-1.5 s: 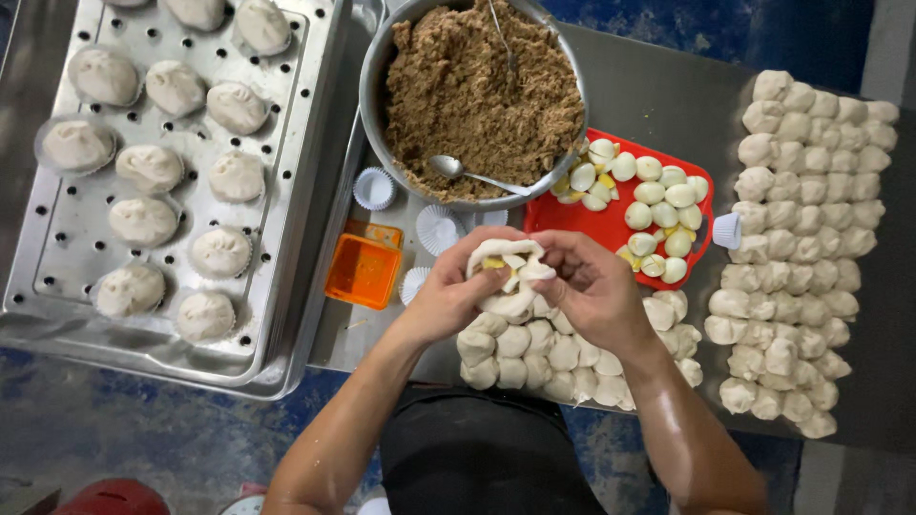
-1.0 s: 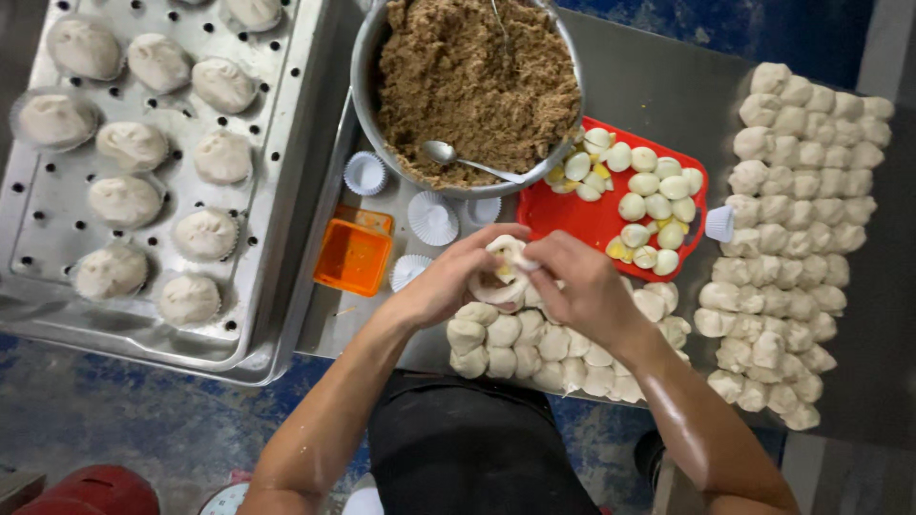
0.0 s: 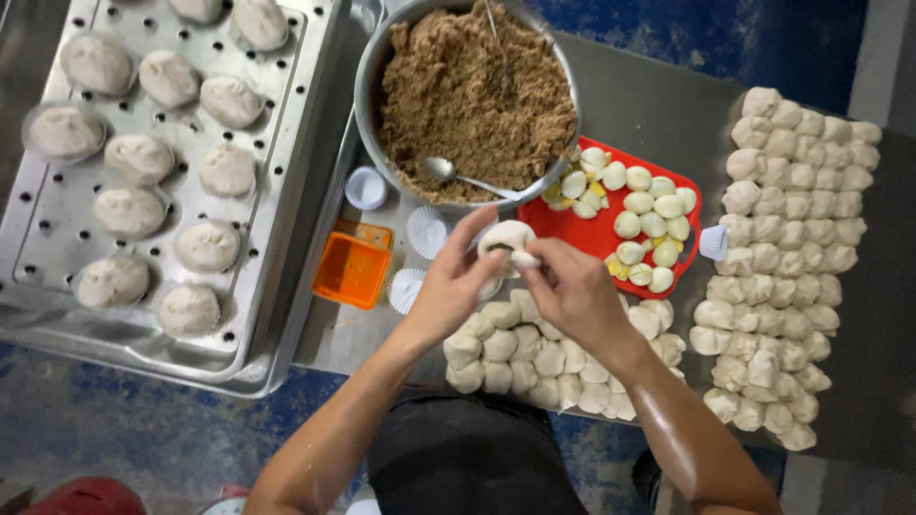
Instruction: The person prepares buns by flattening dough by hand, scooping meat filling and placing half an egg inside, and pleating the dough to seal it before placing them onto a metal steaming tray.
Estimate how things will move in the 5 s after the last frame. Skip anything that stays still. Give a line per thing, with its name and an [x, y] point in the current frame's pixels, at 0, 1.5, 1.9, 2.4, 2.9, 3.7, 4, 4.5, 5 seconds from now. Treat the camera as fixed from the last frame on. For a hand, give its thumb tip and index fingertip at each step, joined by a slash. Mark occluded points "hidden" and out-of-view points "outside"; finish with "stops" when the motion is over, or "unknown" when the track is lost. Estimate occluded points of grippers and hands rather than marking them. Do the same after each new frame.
filled white bun: [507, 246] [498, 284] [504, 289] [506, 296] [469, 336] [399, 325] [450, 309] [521, 317] [575, 292]
white paper liner: [406, 289] [406, 289] [406, 289] [406, 289] [406, 289] [402, 307] [430, 291] [495, 314] [557, 302]
left hand: [495, 251]/[501, 210] [473, 246]/[493, 226] [479, 245]/[515, 240] [493, 241]/[519, 260] [486, 297]/[505, 302] [377, 292]/[416, 278] [403, 275]/[444, 273] [470, 283]/[490, 270] [512, 282]/[500, 271]
right hand: [521, 265]/[527, 247] [528, 266]/[529, 255] [526, 274]/[533, 254] [518, 286]/[521, 274] [506, 332]/[510, 320] [420, 315]/[415, 284] [453, 290]/[451, 264] [501, 307]/[501, 274] [577, 299]/[583, 272]

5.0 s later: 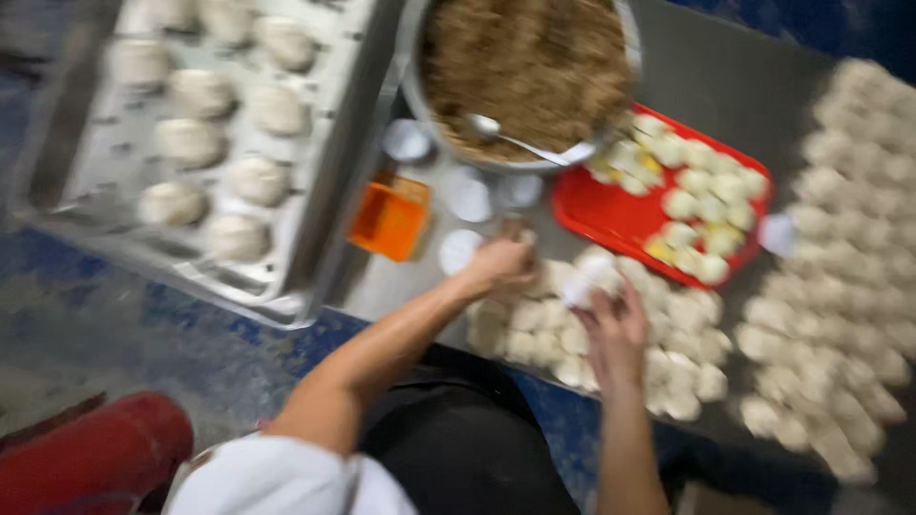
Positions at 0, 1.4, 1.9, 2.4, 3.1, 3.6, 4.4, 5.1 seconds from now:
filled white bun: [595, 278] hidden outside outside outside outside outside [36, 161]
white bun in paper liner: [518, 240] [105, 146] [153, 157] [153, 157] [109, 141] [89, 110] [70, 88] [70, 88]
white bun in paper liner: [140, 64] [140, 64] [137, 70] [135, 76] [95, 18] stops
white bun in paper liner: [226, 17] [136, 12] outside stops
white bun in paper liner: [285, 43] [285, 43] [260, 53] [218, 16] stops
white bun in paper liner: [202, 93] [202, 93] [202, 93] [176, 106] [134, 50] stops
white bun in paper liner: [278, 110] [278, 110] [278, 110] [278, 110] [235, 104] [204, 66] stops
white bun in paper liner: [189, 143] [189, 143] [189, 143] [189, 143] [189, 143] [172, 148] [150, 114] [150, 114]
white bun in paper liner: [258, 179] [258, 179] [258, 179] [258, 179] [258, 179] [232, 187] [239, 132] [239, 132]
white bun in paper liner: [236, 237] [236, 237] [236, 237] [236, 237] [236, 237] [236, 237] [190, 221] [198, 201]
left hand: [536, 270]/[525, 257] [31, 125]/[50, 118] [186, 18]/[186, 5] [164, 97]/[169, 98] [109, 140]/[117, 134] [136, 151]/[138, 135] [75, 127]/[85, 111] [59, 156]/[49, 124]
right hand: [599, 294]/[611, 269] [176, 51]/outside [260, 71]/[264, 14] [173, 125]/[169, 84] [241, 131]/[244, 84] [201, 210]/[196, 166] [174, 226]/[174, 181] [375, 243]/[401, 235]

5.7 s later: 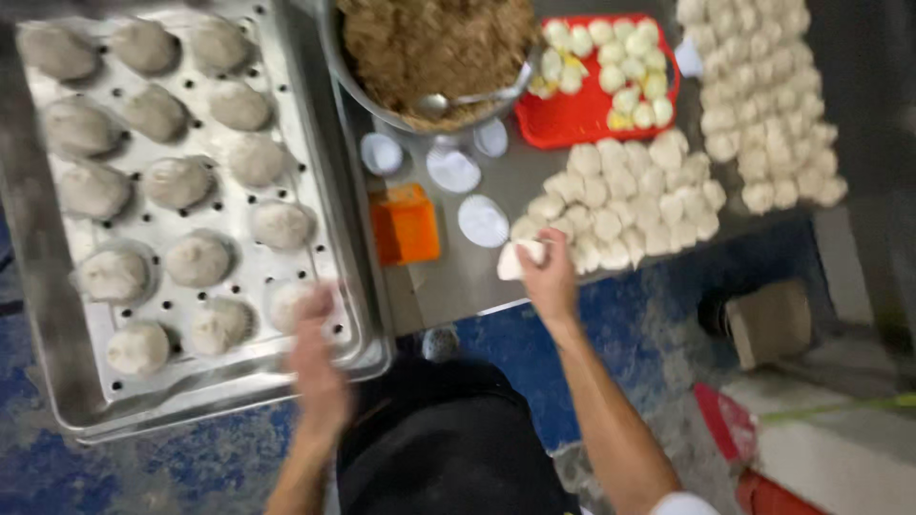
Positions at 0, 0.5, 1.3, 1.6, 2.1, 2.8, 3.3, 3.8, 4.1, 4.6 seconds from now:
piece of white dough: [520, 259] [523, 244] [709, 141] [591, 174] [529, 199] [448, 132] [457, 119] [463, 43] [475, 47] [487, 63]
metal spoon: [464, 100] [464, 100] [464, 100] [464, 100] [497, 74] [503, 78] [507, 80] [534, 52] [520, 39] [533, 76]
left hand: [310, 320]/[325, 283] [495, 179]/[545, 171] [577, 115]/[649, 33] [533, 118]/[555, 81] [546, 205]/[545, 209] [450, 135]/[449, 128] [457, 124]/[459, 116] [444, 52]/[451, 43] [457, 53]/[457, 43] [459, 73]/[465, 60]
right hand: [521, 249]/[536, 236] [543, 275]/[534, 224] [662, 137]/[702, 39] [619, 139]/[587, 89] [519, 74]/[519, 72] [495, 88]/[493, 95] [527, 76]/[516, 79] [553, 76]/[540, 50] [546, 61]/[535, 43] [559, 72]/[546, 61]

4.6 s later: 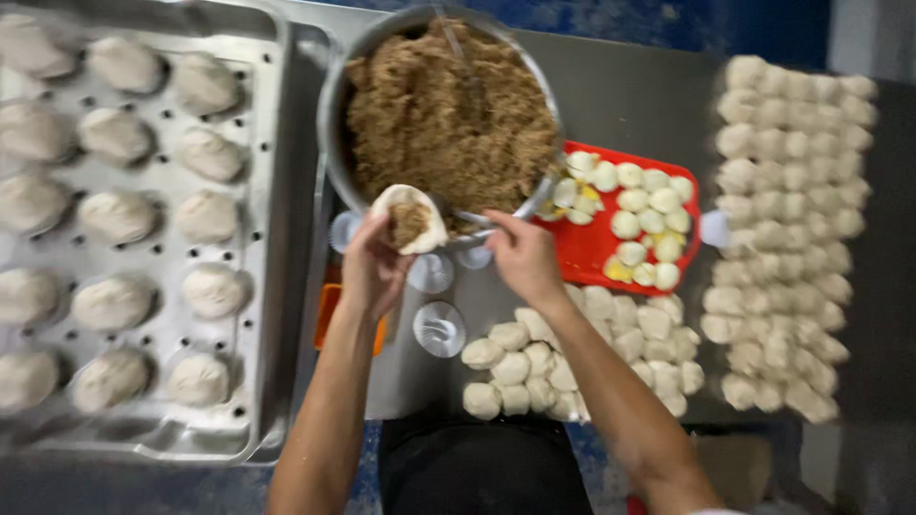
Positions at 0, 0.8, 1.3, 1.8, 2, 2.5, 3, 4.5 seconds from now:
piece of white dough: [409, 220] [379, 250] [393, 209] [389, 216] [391, 223] [409, 243] [469, 281] [509, 284]
metal spoon: [474, 219] [430, 199] [467, 214] [432, 221] [442, 215] [474, 217] stops
boiled egg half: hidden hidden hidden hidden [573, 189] [573, 185] [581, 231] [591, 248]
left hand: [386, 212]/[400, 194] [366, 249]/[376, 232] [381, 204]/[388, 189] [398, 214]/[389, 194] [397, 220]/[389, 201] [412, 238]/[402, 219] [480, 279]/[475, 260] [518, 280]/[516, 265]
right hand: [497, 227]/[489, 209] [460, 207]/[463, 205] [505, 234]/[503, 225] [472, 247]/[472, 235] [487, 234]/[486, 220] [555, 190]/[579, 189] [586, 232]/[579, 219] [587, 241]/[582, 230]

